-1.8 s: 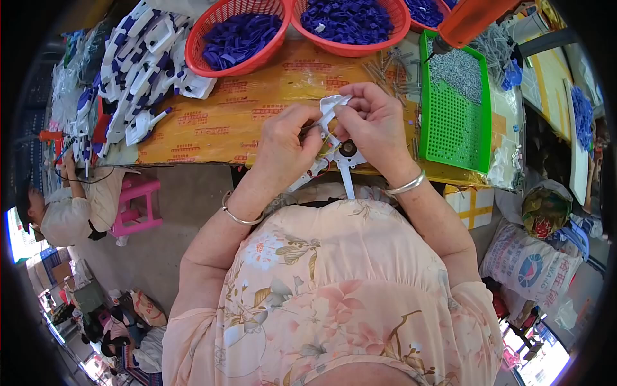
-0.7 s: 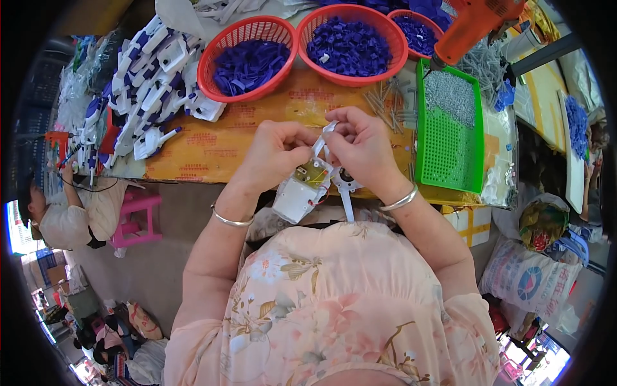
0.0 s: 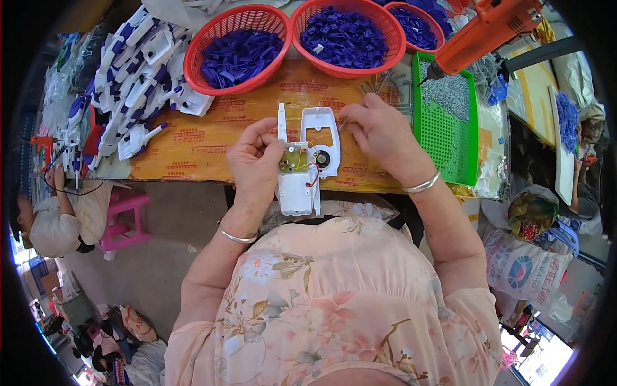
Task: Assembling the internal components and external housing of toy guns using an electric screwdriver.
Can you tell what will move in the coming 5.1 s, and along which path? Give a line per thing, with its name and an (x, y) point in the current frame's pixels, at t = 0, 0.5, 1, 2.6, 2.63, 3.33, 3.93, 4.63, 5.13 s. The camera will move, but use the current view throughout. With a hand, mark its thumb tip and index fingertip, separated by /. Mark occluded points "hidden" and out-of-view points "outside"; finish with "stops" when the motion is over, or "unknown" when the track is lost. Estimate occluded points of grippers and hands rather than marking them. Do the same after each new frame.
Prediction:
white housing half with circuit board: (296, 171) (307, 178) (314, 179) stops
thin metal spring: (342, 125) (322, 129) (311, 131) (310, 134) (310, 134) (308, 129) stops
left hand: (281, 141)/(278, 122) (299, 140)/(310, 134) (304, 129)/(318, 133) (308, 133)/(323, 132) (309, 134)/(323, 132) (309, 135)/(321, 133) (306, 135)/(321, 134) stops
right hand: (355, 122)/(350, 112) (349, 130)/(341, 123) (318, 128)/(310, 120) stops

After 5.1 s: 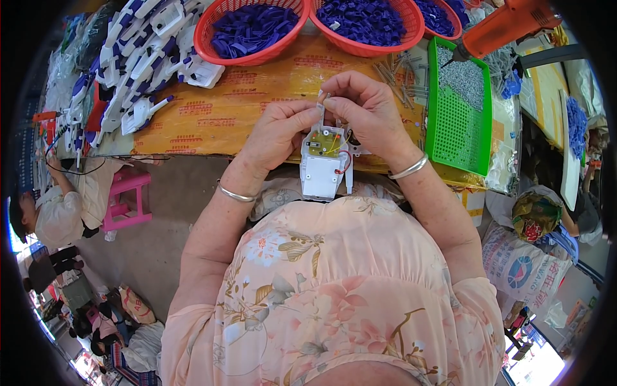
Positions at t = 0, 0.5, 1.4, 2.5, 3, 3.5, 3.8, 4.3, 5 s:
white housing half with circuit board: (323, 153) (323, 153) (322, 154) (321, 156) (321, 156) (310, 157) stops
orange electric screwdriver: (506, 26) (506, 26) (506, 26) (489, 11) (515, 37) (556, 109) (548, 119) (531, 151) (530, 154)
left hand: (316, 110)/(332, 108) (317, 109)/(331, 109) (317, 112)/(330, 112) (313, 116)/(322, 118) (314, 117)/(323, 119) (298, 115)/(308, 117) stops
right hand: (329, 102)/(325, 93) (328, 99)/(325, 90) (326, 103)/(323, 94) (508, 36)/(512, 19) (518, 67)/(472, 11) (556, 151)/(520, 86) (532, 129)/(523, 107) (501, 149)/(499, 131) (501, 149)/(499, 135)

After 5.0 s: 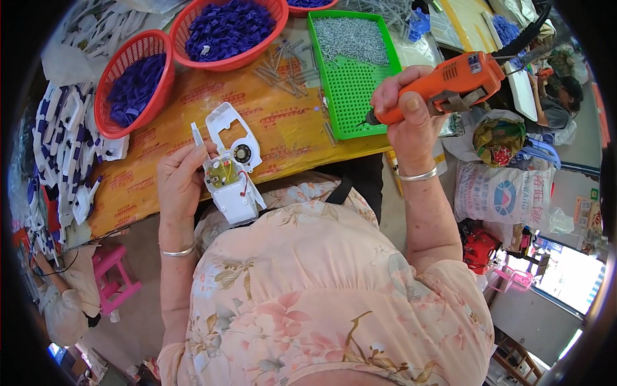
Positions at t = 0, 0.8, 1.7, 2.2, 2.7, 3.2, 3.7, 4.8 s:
white housing half with circuit board: (228, 181) (234, 180) (232, 180) (233, 180) (231, 181) (231, 180) (232, 177) (198, 177)
white housing half with speaker: (239, 148) (239, 148) (239, 148) (239, 148) (239, 148) (239, 148) (239, 148) (228, 139)
orange electric screwdriver: (445, 87) (170, 117) (144, 106) (154, 103) (141, 130) (201, 70) outside outside
left hand: (200, 148)/(212, 146) (213, 143)/(224, 145) (214, 140)/(225, 140) (215, 140)/(226, 140) (213, 139)/(226, 143) (221, 160)/(228, 142) (227, 172)/(228, 148) (193, 183)/(201, 149)
right hand: (406, 98)/(404, 82) (240, 165)/(219, 73) (163, 157)/(183, 93) (170, 154)/(183, 102) (160, 183)/(177, 124) (218, 119)/(235, 61) (356, 57)/(381, 7) (265, 126)/(252, 125)

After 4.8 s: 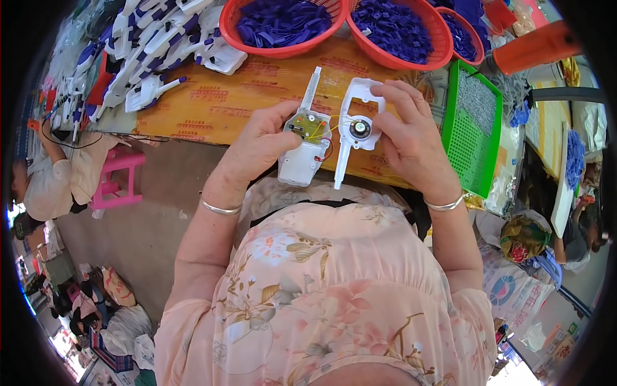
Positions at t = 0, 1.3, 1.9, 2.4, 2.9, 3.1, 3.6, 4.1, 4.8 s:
white housing half with circuit board: (306, 138) (317, 103) (326, 117) (327, 99) (331, 121) (330, 120) (317, 111) (318, 106) (325, 118)
white housing half with speaker: (360, 124) (343, 134) (369, 107) (335, 124) (358, 113) (362, 113) (342, 114) (347, 110) (348, 111)
left hand: (299, 141)/(323, 115) (310, 99)/(321, 85) (333, 121)/(332, 95) (336, 117)/(333, 96) (337, 124)/(337, 100) (336, 122)/(334, 98) (334, 112)/(330, 92) (329, 114)/(333, 89) (332, 135)/(332, 96)
right hand: (390, 131)/(384, 125) (342, 171)/(348, 110) (361, 131)/(365, 100) (329, 159)/(348, 108) (351, 146)/(356, 103) (350, 149)/(360, 102) (340, 157)/(355, 108) (334, 145)/(357, 99) (336, 147)/(352, 105)

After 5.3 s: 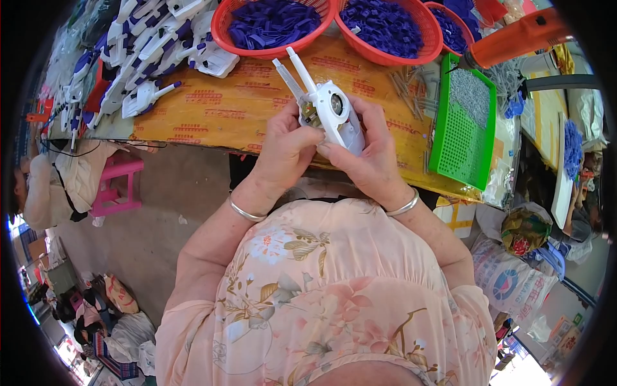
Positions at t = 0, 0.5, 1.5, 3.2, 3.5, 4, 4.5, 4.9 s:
white housing half with circuit board: (309, 114) (305, 111) (314, 103) (332, 125) (332, 126) (335, 133) (341, 141) (342, 142)
white housing half with speaker: (335, 109) (331, 111) (330, 119) (310, 143) (308, 141) (311, 147) (322, 159) (324, 161)
small purple plastic knob: hidden hidden hidden hidden hidden (351, 95) (351, 118) (349, 123)
left hand: (324, 133)/(324, 96) (323, 134)/(326, 97) (316, 134)/(318, 89) (311, 109)/(330, 103) (310, 110)/(333, 104) (322, 116)/(340, 109) (350, 137)/(353, 124) (350, 145)/(352, 127)
right hand: (325, 148)/(345, 101) (324, 153)/(342, 98) (328, 155)/(350, 96) (355, 22)/(349, 12) (349, 20)/(348, 13) (361, 89)/(348, 86) (355, 109)/(347, 106) (352, 115)/(347, 114)

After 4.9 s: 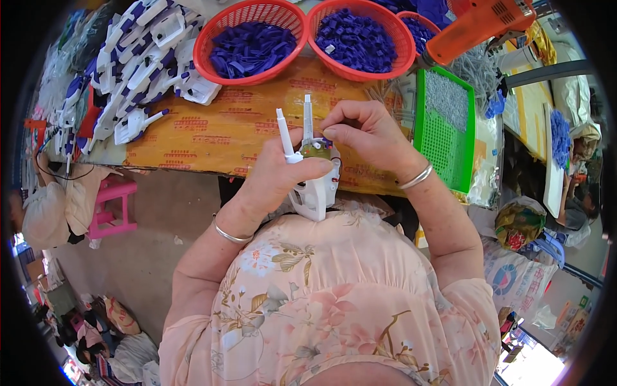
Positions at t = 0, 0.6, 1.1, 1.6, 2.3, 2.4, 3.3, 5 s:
white housing half with circuit board: (321, 162) (306, 128) (290, 121) (314, 145) (315, 149) (315, 149) (303, 138) (321, 138)
white housing half with speaker: (305, 181) (293, 154) (299, 146) (331, 121) (338, 121) (335, 123) (329, 135) (339, 129)
small purple plastic knob: (327, 142) (290, 108) (292, 106) (307, 105) (312, 113) (312, 114) hidden hidden
left hand: (327, 165)/(330, 146) (298, 121)/(310, 118) (266, 114)/(293, 105) (281, 117)/(308, 108) (324, 124)/(326, 114) (328, 130)/(327, 119) (324, 142)/(316, 120) (285, 145)/(285, 125)
right hand: (329, 134)/(325, 133) (316, 202)/(316, 153) (328, 173)/(320, 118) (349, 154)/(340, 103) (348, 167)/(336, 123) (348, 170)/(333, 125) (320, 172)/(336, 131) (330, 167)/(337, 125)

